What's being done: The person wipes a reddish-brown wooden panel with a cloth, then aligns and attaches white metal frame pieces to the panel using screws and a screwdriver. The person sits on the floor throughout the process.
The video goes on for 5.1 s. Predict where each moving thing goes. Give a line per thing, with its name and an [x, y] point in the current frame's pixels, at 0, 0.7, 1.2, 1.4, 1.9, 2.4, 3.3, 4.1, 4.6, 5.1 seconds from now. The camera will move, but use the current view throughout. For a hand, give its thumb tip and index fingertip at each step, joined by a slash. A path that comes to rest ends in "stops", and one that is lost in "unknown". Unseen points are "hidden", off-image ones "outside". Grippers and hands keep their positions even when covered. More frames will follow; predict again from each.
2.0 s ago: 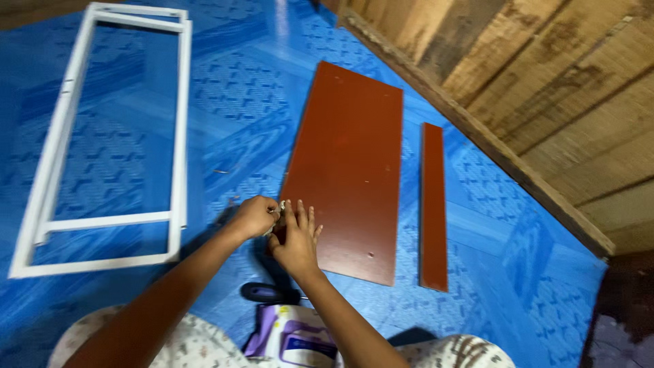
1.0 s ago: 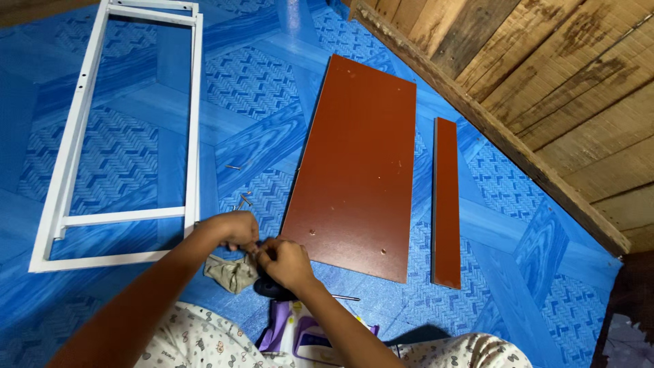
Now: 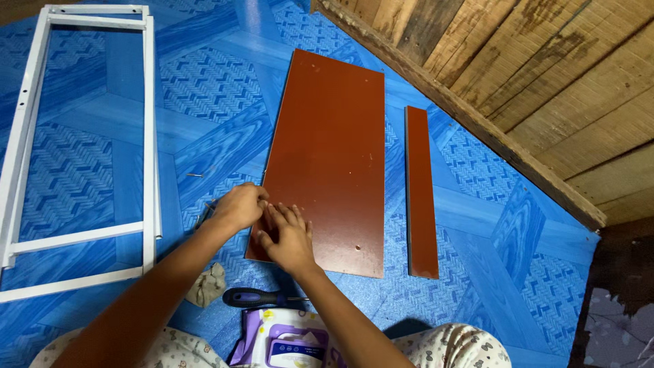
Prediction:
white metal frame: [79, 147] [79, 147] [79, 147] [79, 147] [79, 147] [46, 159] [95, 154] [293, 132] [333, 160] [334, 167]
left hand: [263, 203]/[265, 197] [195, 192]/[199, 182] [180, 190]/[174, 165] [173, 183]/[144, 156] [164, 184]/[130, 169] [71, 205]/[40, 185] [55, 204]/[37, 205] [236, 171]/[221, 163] [272, 185]/[258, 176] [275, 190]/[260, 181]
right hand: [261, 237]/[270, 204] [230, 240]/[242, 208] [232, 240]/[245, 209] [226, 242]/[238, 211] [174, 245]/[185, 212] [139, 232]/[163, 193] [190, 208]/[200, 203] [339, 207]/[343, 208] [364, 222]/[369, 226] [362, 225]/[367, 229]

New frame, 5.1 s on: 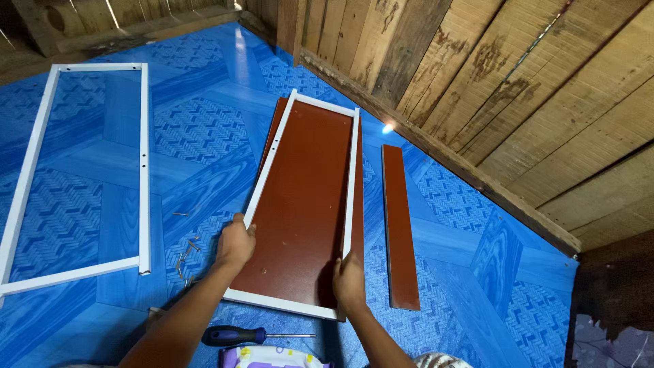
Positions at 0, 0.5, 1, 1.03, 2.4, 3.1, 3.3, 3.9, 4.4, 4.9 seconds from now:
white metal frame: [305, 202] [313, 161] [314, 141] [313, 142] [320, 146] [323, 148] [324, 148] [334, 148] [330, 149] [335, 147]
left hand: [253, 225]/[239, 217] [262, 203]/[249, 205] [259, 192]/[251, 200] [258, 191]/[250, 200] [256, 227]/[255, 229] [253, 247]/[254, 245] [253, 247]/[254, 245] [253, 248]/[255, 245] stops
right hand: [339, 258]/[344, 262] [345, 246]/[359, 227] [346, 237]/[358, 224] [347, 236]/[357, 222] [345, 244]/[350, 233] [346, 259]/[352, 252] [345, 263]/[351, 258] [343, 276]/[345, 265] stops

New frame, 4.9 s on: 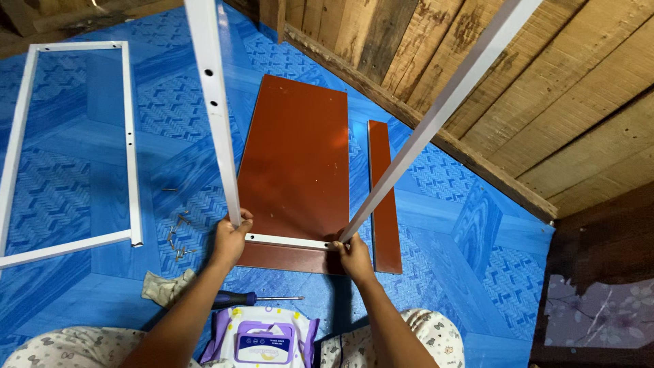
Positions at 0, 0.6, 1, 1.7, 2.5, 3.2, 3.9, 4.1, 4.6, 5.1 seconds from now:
white metal frame: [327, 118] [330, 115] [327, 116] [335, 112] [321, 121] [320, 123] [311, 128] stops
left hand: [251, 222]/[252, 220] [232, 234]/[238, 218] [176, 222]/[189, 209] [196, 223]/[206, 214] [200, 224]/[207, 212] [214, 214]/[215, 209] [248, 236]/[250, 229] [251, 234]/[251, 229] stops

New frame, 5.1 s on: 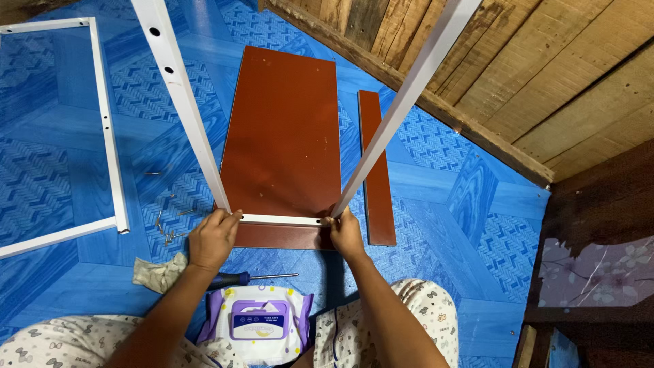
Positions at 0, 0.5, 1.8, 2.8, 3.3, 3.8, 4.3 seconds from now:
left hand: [238, 220]/[240, 213] [237, 219]/[241, 210] [240, 218]/[241, 213] [235, 216]/[243, 216] [235, 214]/[244, 214] [230, 211]/[240, 208] [242, 207]/[243, 207]

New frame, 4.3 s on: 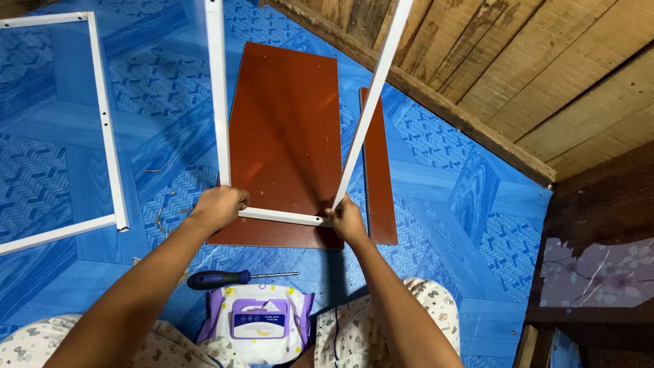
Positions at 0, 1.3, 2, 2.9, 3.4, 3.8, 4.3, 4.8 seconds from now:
white metal frame: [294, 104] [293, 99] [292, 104] [261, 102] [286, 103] [283, 104] [295, 102] [304, 100]
left hand: [242, 205]/[243, 205] [233, 217]/[243, 212] [230, 214]/[241, 210] [236, 201]/[242, 201] [234, 203]/[245, 202] [233, 210]/[242, 210] [234, 215]/[246, 213] [240, 217]/[242, 212]
right hand: [327, 209]/[334, 201] [331, 211]/[336, 202] [330, 212]/[335, 204] [324, 186]/[328, 175] [330, 195]/[333, 186] [328, 198]/[332, 191] [330, 209]/[335, 199] [330, 211]/[333, 205]

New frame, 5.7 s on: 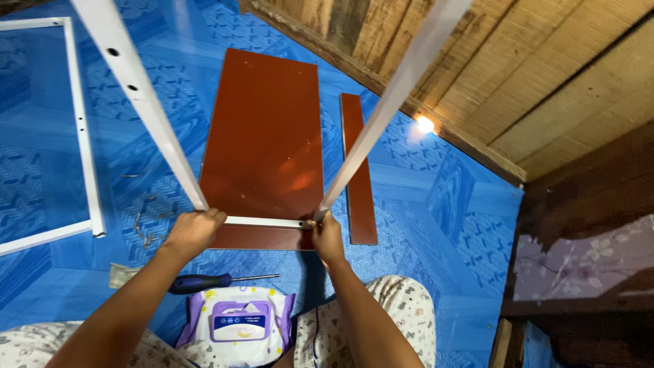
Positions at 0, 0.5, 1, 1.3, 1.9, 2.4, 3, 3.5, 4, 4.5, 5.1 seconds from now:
white metal frame: [268, 107] [293, 99] [284, 108] [287, 111] [283, 112] [290, 111] [286, 112] [289, 111] [289, 109] [287, 110] [279, 104]
blue-handled screwdriver: [220, 281] [220, 281] [220, 281] [220, 281] [220, 281] [220, 281] [220, 281] [220, 281] [219, 280] [219, 261] [228, 230]
left hand: [211, 224]/[217, 221] [215, 224]/[223, 219] [216, 223]/[228, 219] [213, 227]/[226, 217] [214, 232]/[227, 214] [214, 225]/[230, 214] [213, 227]/[223, 213] [192, 294]/[202, 276] [192, 290]/[204, 269] [200, 275]/[203, 255] [224, 235]/[223, 209]

